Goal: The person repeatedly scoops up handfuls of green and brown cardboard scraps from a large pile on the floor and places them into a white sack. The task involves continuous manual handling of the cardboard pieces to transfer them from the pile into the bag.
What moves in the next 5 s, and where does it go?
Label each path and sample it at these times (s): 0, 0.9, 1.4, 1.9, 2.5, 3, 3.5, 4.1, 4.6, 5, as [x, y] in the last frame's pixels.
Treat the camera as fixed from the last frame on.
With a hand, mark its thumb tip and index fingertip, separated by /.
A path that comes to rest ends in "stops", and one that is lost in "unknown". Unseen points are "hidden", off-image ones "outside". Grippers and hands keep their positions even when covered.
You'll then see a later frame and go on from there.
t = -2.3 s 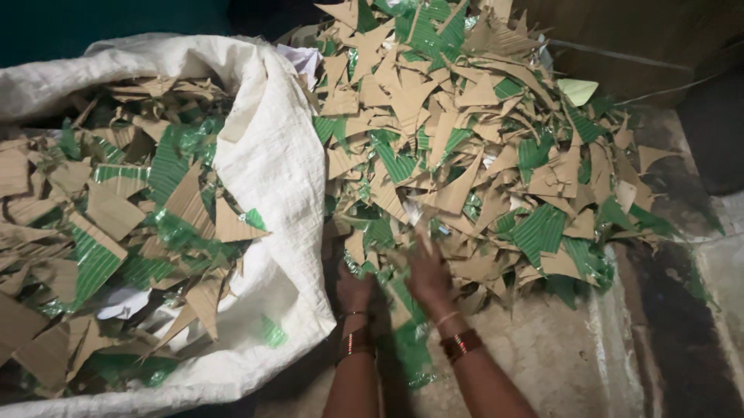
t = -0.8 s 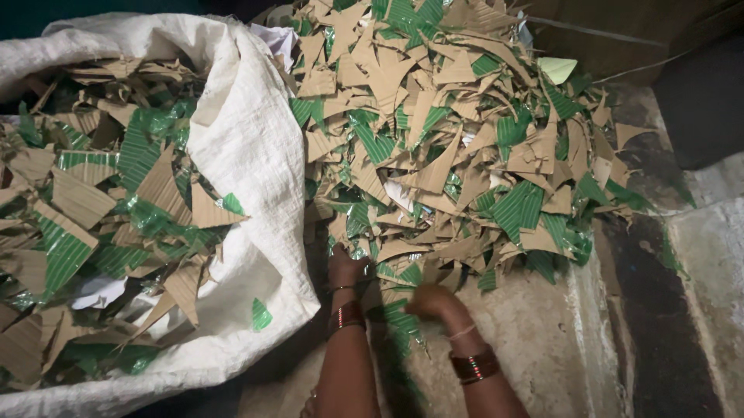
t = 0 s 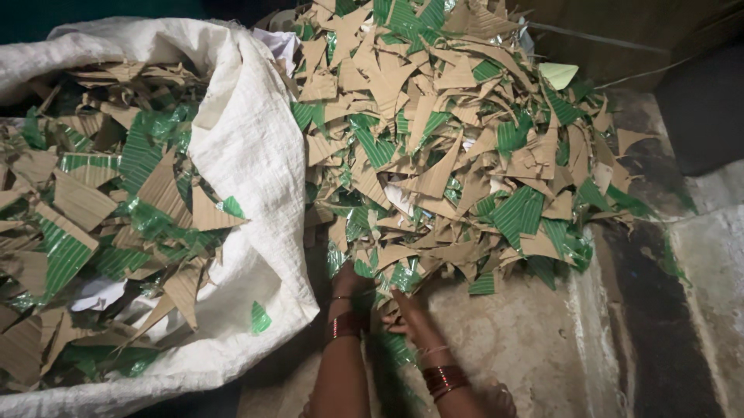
handful of green and brown cardboard scraps: [378, 269] [358, 217] [145, 167] [108, 233] hidden hidden hidden hidden hidden hidden
left hand: [378, 283]/[362, 267] [335, 217]/[321, 190] [115, 215]/[70, 234] [132, 236]/[63, 297] [358, 225]/[335, 215] [336, 239]/[317, 244] [334, 240]/[328, 247] [396, 250]/[377, 239] [420, 237]/[386, 222] [435, 240]/[407, 219]
right hand: [394, 289]/[393, 291] [362, 242]/[368, 228] [178, 191]/[194, 137] [316, 246]/[316, 229] [391, 324]/[397, 331] [390, 294]/[391, 290] [495, 276]/[511, 266] [465, 258]/[469, 262] [506, 238]/[534, 225] [488, 223]/[519, 192]

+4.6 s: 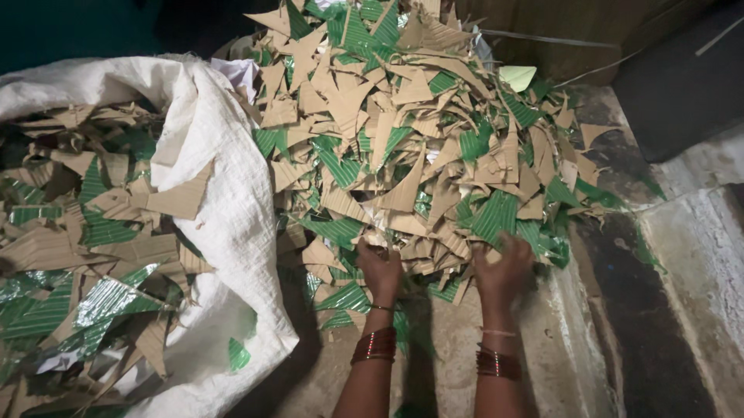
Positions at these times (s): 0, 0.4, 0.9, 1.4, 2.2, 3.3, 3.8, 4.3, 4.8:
white woven sack: [122, 246] [122, 246] [122, 246] [122, 246] [122, 246] [122, 246] [122, 246] [122, 246] [56, 289]
handful of green and brown cardboard scraps: hidden hidden [436, 233] [409, 246] [400, 239] [82, 189] [7, 241] hidden hidden
left hand: [395, 253]/[361, 241] [410, 255]/[381, 236] [429, 244]/[414, 236] [380, 247]/[386, 251] [398, 251]/[397, 251] [105, 205]/[91, 192] [187, 216]/[171, 194] [388, 151]/[378, 125] [217, 240]/[221, 216]
right hand: [476, 247]/[502, 232] [460, 233]/[485, 200] [442, 244]/[432, 242] [403, 273]/[399, 253] [396, 269]/[413, 247] [138, 228]/[122, 149] [269, 248]/[269, 216] [252, 307]/[260, 260] [290, 289]/[263, 261]

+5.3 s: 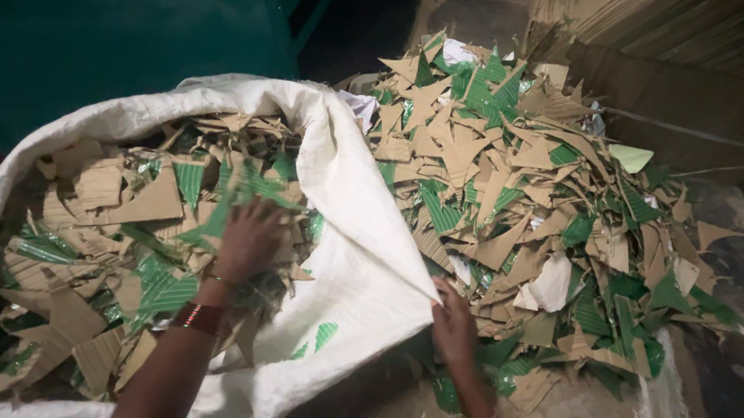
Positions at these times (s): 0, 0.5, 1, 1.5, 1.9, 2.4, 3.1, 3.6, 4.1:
white woven sack: [209, 255] [211, 261] [229, 205] stops
handful of green and brown cardboard scraps: hidden hidden hidden hidden hidden [541, 147] [518, 146] [506, 161] [508, 173]
left hand: [280, 236]/[284, 211] [251, 236]/[226, 201] [206, 221]/[189, 219] [351, 230]/[341, 226] [434, 211]/[431, 200] [514, 147]/[495, 130] [508, 142]/[481, 123] [494, 180]/[477, 143] [492, 174]/[493, 144]
right hand: [434, 303]/[437, 279] [426, 314]/[428, 292] [422, 322]/[422, 295] [474, 299]/[476, 281] [563, 186]/[589, 157] [580, 138]/[597, 113] [531, 134]/[541, 118] [514, 165]/[526, 143] [525, 161]/[529, 143]

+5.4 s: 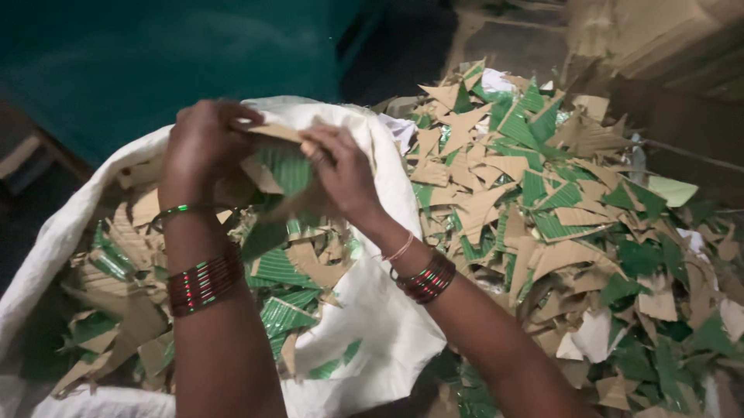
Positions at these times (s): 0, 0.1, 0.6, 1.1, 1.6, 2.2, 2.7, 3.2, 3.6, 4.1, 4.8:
handful of green and brown cardboard scraps: hidden hidden hidden [561, 199] [568, 207] [555, 204] [573, 163] [568, 114] [470, 104] [315, 127] hidden
left hand: [254, 144]/[255, 114] [243, 163]/[234, 131] [351, 165]/[340, 127] [511, 213]/[502, 190] [551, 211]/[529, 181] [537, 217]/[535, 182] [557, 177]/[568, 133] [547, 130]/[570, 63] [454, 120]/[469, 51] [299, 136]/[289, 82] [354, 207]/[354, 169]
right hand: [303, 150]/[303, 137] [294, 167]/[293, 153] [443, 162]/[439, 147] [620, 176]/[624, 167] [608, 202]/[636, 191] [558, 227]/[566, 189] [572, 196]/[582, 148] [574, 158]/[587, 105] [483, 147]/[490, 93] [370, 177]/[358, 129] [388, 285]/[379, 235]

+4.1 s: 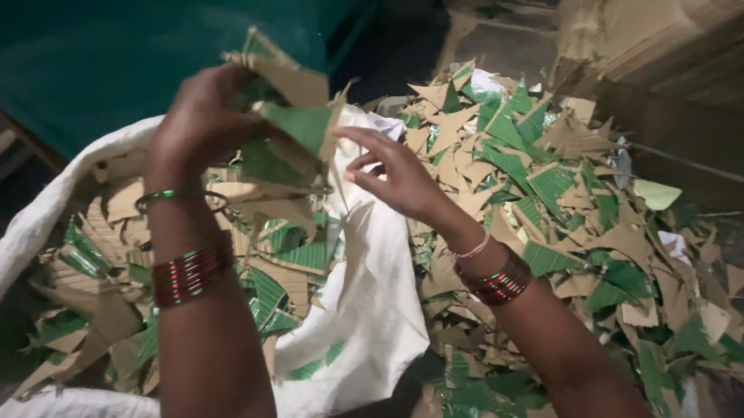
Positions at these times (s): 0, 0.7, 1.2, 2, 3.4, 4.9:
white woven sack: [215, 273] [215, 273] [218, 259] [222, 258] [259, 242] [259, 242]
left hand: [275, 136]/[265, 82] [338, 209]/[338, 170] [343, 238]/[341, 229] [371, 224]/[372, 221] [411, 191]/[406, 172] [525, 214]/[520, 188]
right hand: [348, 179]/[335, 130] [371, 288]/[362, 237] [444, 223]/[447, 198] [406, 241]/[401, 228] [515, 194]/[524, 170] [593, 216]/[599, 204]

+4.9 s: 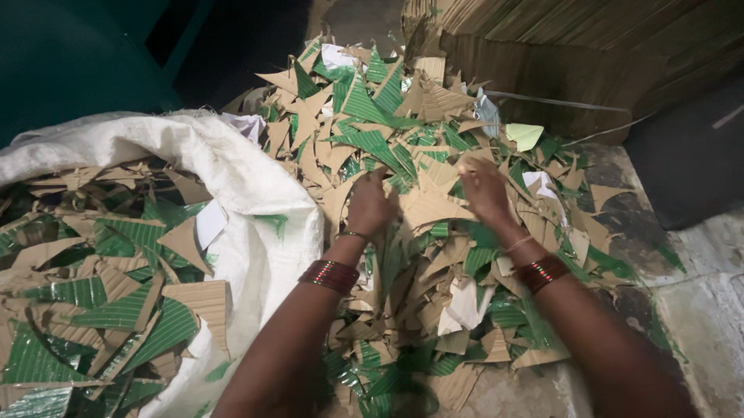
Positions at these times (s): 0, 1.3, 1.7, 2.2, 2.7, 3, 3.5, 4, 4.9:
handful of green and brown cardboard scraps: [428, 195] [410, 163] [345, 135] [115, 163] [174, 328] hidden hidden hidden hidden
handful of green and brown cardboard scraps: hidden hidden hidden hidden hidden hidden [402, 234] [391, 231] [355, 154]
left hand: [396, 191]/[385, 165] [401, 203]/[388, 151] [338, 180]/[314, 113] [108, 150]/[54, 96] [123, 138]/[102, 108] [281, 188]/[274, 166] [380, 272]/[358, 217] [377, 247]/[354, 195] [335, 173]/[330, 135]
right hand: [461, 176]/[465, 161] [421, 185]/[432, 165] [360, 165]/[374, 147] [154, 226]/[144, 176] [248, 215]/[232, 187] [382, 181]/[375, 147] [436, 248]/[433, 184] [409, 249]/[407, 189] [369, 189]/[387, 130]

